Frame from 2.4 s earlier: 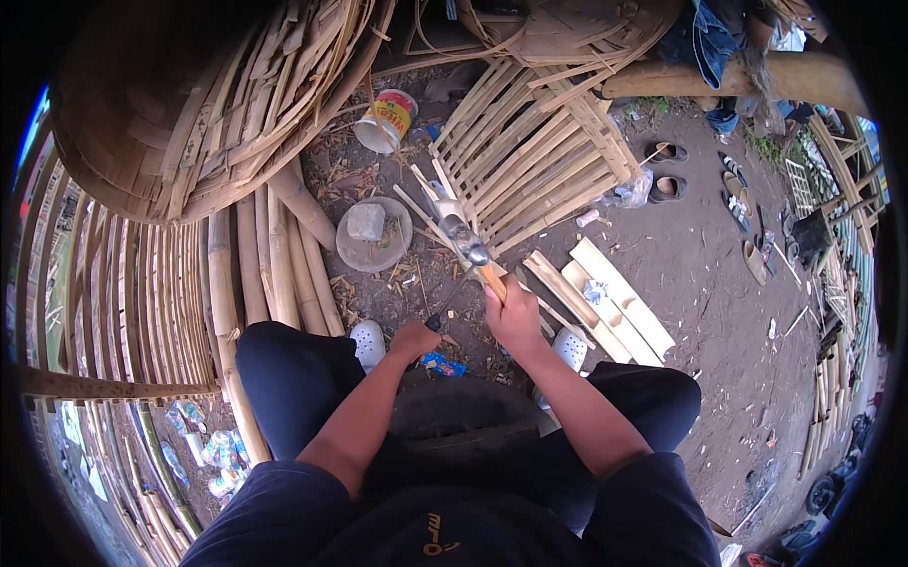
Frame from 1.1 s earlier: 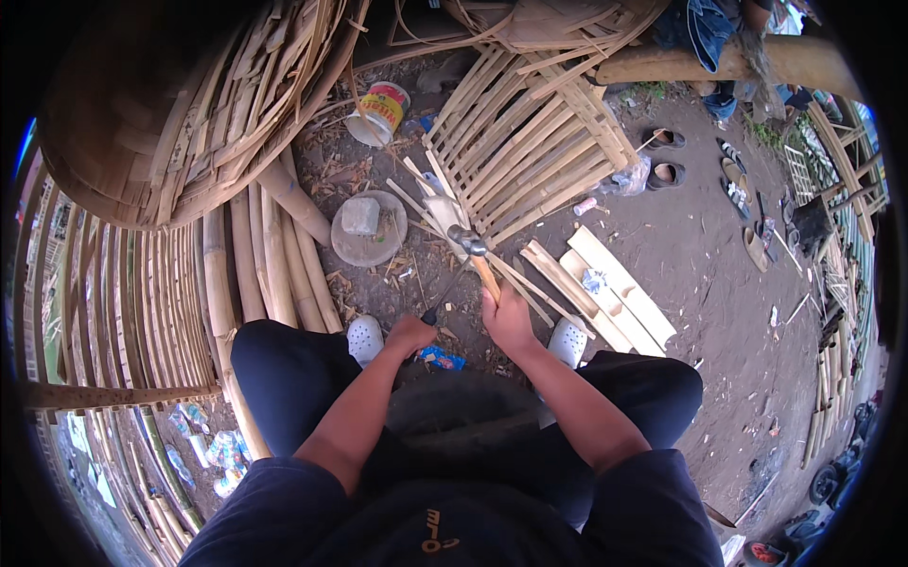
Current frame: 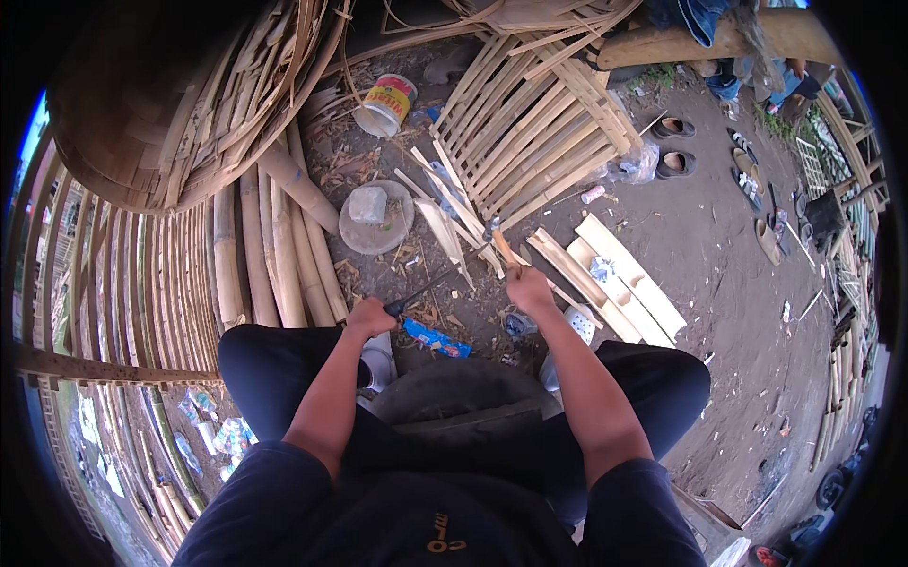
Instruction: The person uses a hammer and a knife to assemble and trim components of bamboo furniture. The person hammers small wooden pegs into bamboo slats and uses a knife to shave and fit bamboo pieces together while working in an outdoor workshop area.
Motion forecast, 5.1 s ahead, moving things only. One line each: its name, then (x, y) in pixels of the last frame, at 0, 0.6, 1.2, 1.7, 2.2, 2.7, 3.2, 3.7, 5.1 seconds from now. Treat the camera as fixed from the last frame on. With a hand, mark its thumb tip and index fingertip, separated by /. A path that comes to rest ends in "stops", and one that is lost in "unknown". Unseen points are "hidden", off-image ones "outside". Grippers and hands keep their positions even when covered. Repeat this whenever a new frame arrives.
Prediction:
wooden-handled hammer: (505, 251) (513, 217) (491, 258) (514, 210) (507, 187) (505, 194) (504, 195) (506, 210) (459, 240)
black-handled knife: (411, 296) (419, 293) (419, 287) (413, 297) (408, 297) (411, 296) (413, 297) (417, 296) (447, 284)
wide bamboo slat: (444, 234) (446, 230) (442, 221) (441, 233) (428, 233) (428, 237) (429, 240) (431, 241) (466, 221)
left hand: (389, 324)/(382, 325) (397, 323)/(386, 326) (398, 320)/(388, 325) (394, 323)/(386, 330) (390, 325)/(384, 333) (395, 330)/(388, 335) (397, 330)/(391, 336) (401, 330)/(394, 335) (445, 298)/(423, 307)
right hand: (510, 264)/(517, 284) (509, 244)/(513, 256) (495, 282)/(503, 292) (504, 243)/(508, 252) (502, 221)/(507, 233) (505, 229)/(508, 241) (501, 227)/(508, 239) (499, 243)/(505, 256) (482, 265)/(505, 265)

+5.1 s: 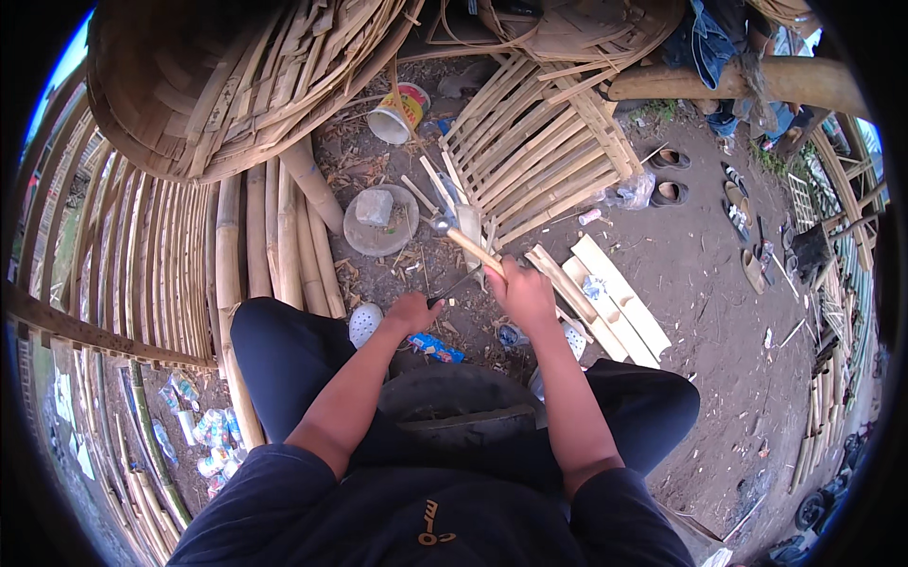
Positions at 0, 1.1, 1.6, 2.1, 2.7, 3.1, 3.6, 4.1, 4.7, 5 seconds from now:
wooden-handled hammer: (468, 247) (485, 240) (500, 250) (486, 284) (488, 286) (473, 254) (513, 282) (484, 287) (500, 293) (485, 280)
wide bamboo slat: (470, 231) (486, 239) (500, 241) (492, 235) (488, 230) (484, 230) (461, 216) (478, 220) (490, 241) (476, 219)
thin bamboo strip: hidden (507, 243) (523, 248) (510, 241) (503, 239) (500, 238) (480, 216) (497, 225) (513, 247) (497, 224)
left hand: (444, 303)/(420, 311) (439, 312)/(416, 315) (439, 321)/(422, 322) (435, 312)/(418, 314) (438, 312)/(421, 320) (436, 313)/(420, 319) (433, 306)/(418, 319) (441, 308)/(423, 319) stops
right hand: (488, 271)/(509, 273) (500, 261)/(518, 272) (510, 276)/(521, 287) (492, 304)/(502, 313) (495, 308)/(505, 315) (487, 287)/(499, 286) (512, 307)/(519, 317) (491, 312)/(502, 319) (502, 313)/(512, 320) (492, 308)/(502, 316)

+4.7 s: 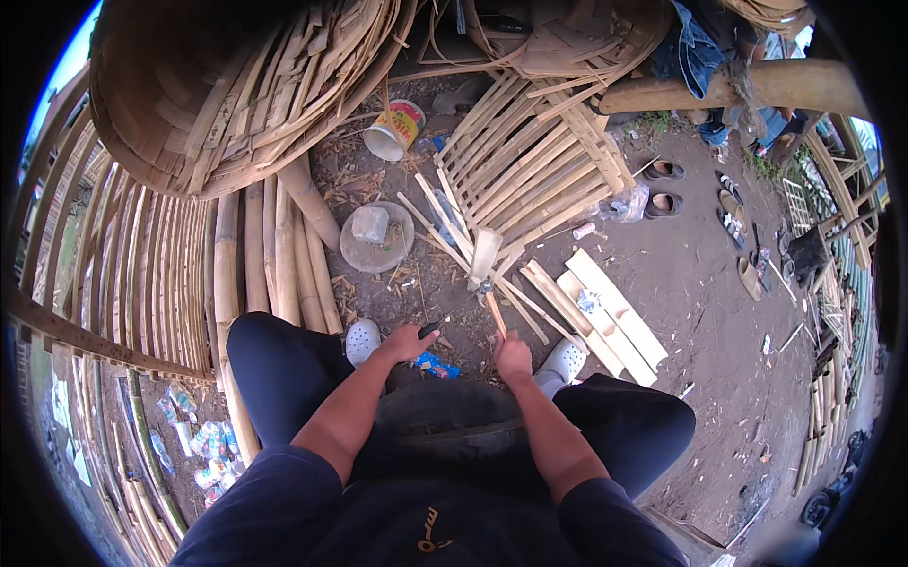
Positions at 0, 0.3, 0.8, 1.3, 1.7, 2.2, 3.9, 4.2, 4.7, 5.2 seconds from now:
wooden-handled hammer: (494, 309) (478, 297) (479, 296) (482, 296) (469, 308) (488, 293) (480, 280) (468, 285) (456, 272) (477, 269)
black-handled knife: (444, 318) (447, 302) (441, 310) (440, 312) (440, 316) (442, 319) (442, 320) (435, 327) stops
wide bamboo slat: (484, 258) (469, 236) (477, 241) (457, 233) (470, 242) (479, 240) (440, 225) (441, 231) (430, 230) (436, 239)
thin bamboo strip: (506, 264) (491, 240) (498, 247) (477, 230) (493, 245) (503, 248) (458, 220) (461, 230) hidden hidden
left hand: (438, 330)/(418, 337) (437, 323)/(421, 342) (433, 320)/(423, 341) (418, 316)/(422, 342) (418, 323)/(419, 341) (418, 329)/(417, 343) (421, 340)/(426, 350) stops
right hand: (496, 329)/(507, 336) (486, 324)/(496, 332) (486, 325)/(496, 328) (487, 322)/(496, 331) (477, 329)/(489, 333) (491, 317)/(500, 323) (479, 308)/(488, 312) (478, 312)/(489, 318) (470, 308)/(479, 317) (482, 305)/(490, 313)

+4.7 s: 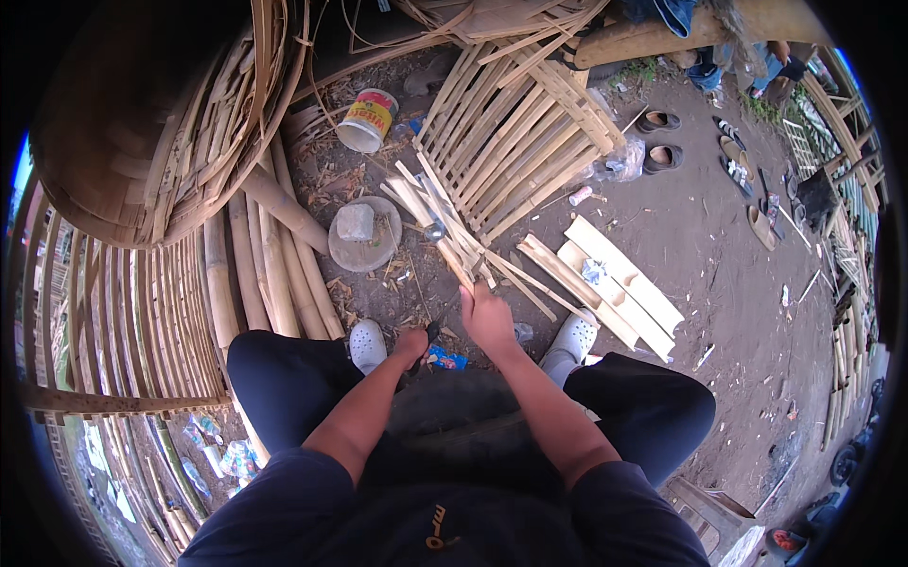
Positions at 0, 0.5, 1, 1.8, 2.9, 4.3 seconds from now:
wooden-handled hammer: (451, 259) (473, 254) (469, 288) (473, 246) (545, 285) (431, 358)
black-handled knife: (437, 322) (440, 322) (442, 326) (442, 333) (395, 326) (411, 328)
wide bamboo slat: (423, 217) (430, 225) (434, 234) (567, 330) (537, 315) (536, 311)
left hand: (425, 335)/(429, 347) (427, 336)/(432, 344) (431, 336)/(435, 347) (427, 340)/(429, 355) (398, 339)/(388, 354) (435, 344)/(434, 347)
right hand: (469, 297)/(481, 304) (482, 292)/(493, 299) (478, 316)/(490, 315) (493, 273)/(508, 287) (554, 304)/(560, 303) (590, 358)/(601, 340)

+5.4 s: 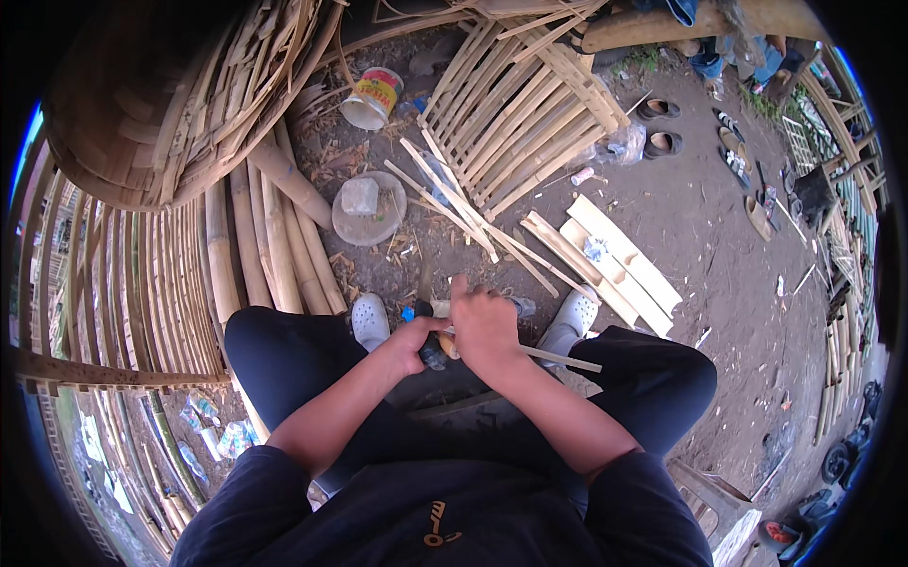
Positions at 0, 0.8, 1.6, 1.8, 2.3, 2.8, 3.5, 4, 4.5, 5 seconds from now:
wooden-handled hammer: (445, 343) (441, 318) (404, 300) (392, 297) (368, 287) (325, 276) (342, 283) (340, 268) (340, 273) (364, 281)
black-handled knife: (424, 309) (423, 313) (391, 307) (378, 301) (362, 295) (330, 293) (331, 262) (336, 279) (308, 279) (352, 294)
wide bamboo slat: (444, 308) (441, 298) (399, 283) (385, 283) (362, 275) (346, 263) (355, 265) (345, 252) (329, 268) (353, 276)
thin bamboo strip: (532, 352) (524, 347) (496, 305) (495, 293) (529, 267) (539, 256) (484, 221) (433, 221) (392, 221) (450, 236)
left hand: (452, 322)/(458, 325) (427, 289)/(449, 293) (388, 280)/(405, 285) (383, 276)/(393, 279) (361, 273)/(374, 275) (319, 256)/(350, 262) (334, 261)/(349, 265) (329, 250)/(343, 252) (325, 257)/(333, 258) (345, 266)/(361, 267)
right hand: (463, 324)/(470, 290) (457, 329)/(436, 288) (537, 335)/(542, 334) (536, 322)/(540, 320) (560, 271)/(560, 272) (602, 272)/(602, 265) (558, 248)/(566, 260) (491, 266)/(508, 286) (464, 269)/(486, 296) (499, 274)/(511, 278)

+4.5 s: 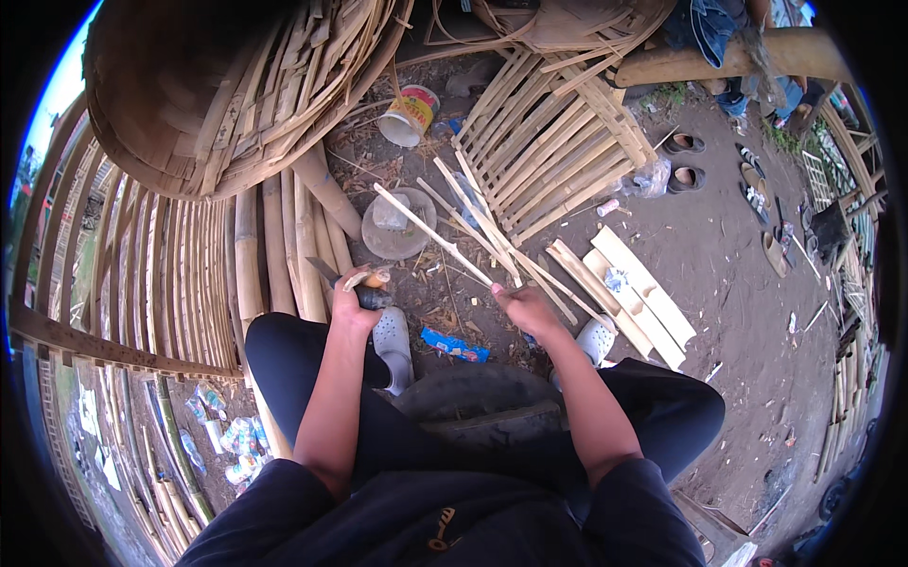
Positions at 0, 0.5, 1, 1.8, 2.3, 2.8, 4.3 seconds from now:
wooden-handled hammer: (373, 281) (396, 291) (416, 306) (446, 320) (464, 312) (444, 299) (415, 294)
black-handled knife: (340, 283) (383, 303) (403, 317) (427, 329) (438, 309) (417, 294) (380, 273)
wide bamboo slat: (362, 275) (385, 285) (406, 297) (429, 306) (447, 299) (448, 270) (447, 251)
thin bamboo strip: (434, 237) (486, 257) (489, 225) (489, 225) (489, 225) hidden hidden
left hand: (360, 264)/(368, 266) (379, 275)/(395, 277) (402, 288)/(414, 290) (435, 301)/(441, 304) (454, 287)/(467, 291) (429, 284)/(441, 284) (406, 261)/(409, 274)
right hand: (495, 290)/(513, 318) (527, 298)/(538, 302) (530, 300)/(529, 293) (512, 312)/(523, 311) (462, 322)/(465, 298) (461, 271)/(474, 278) (453, 243)/(465, 251)

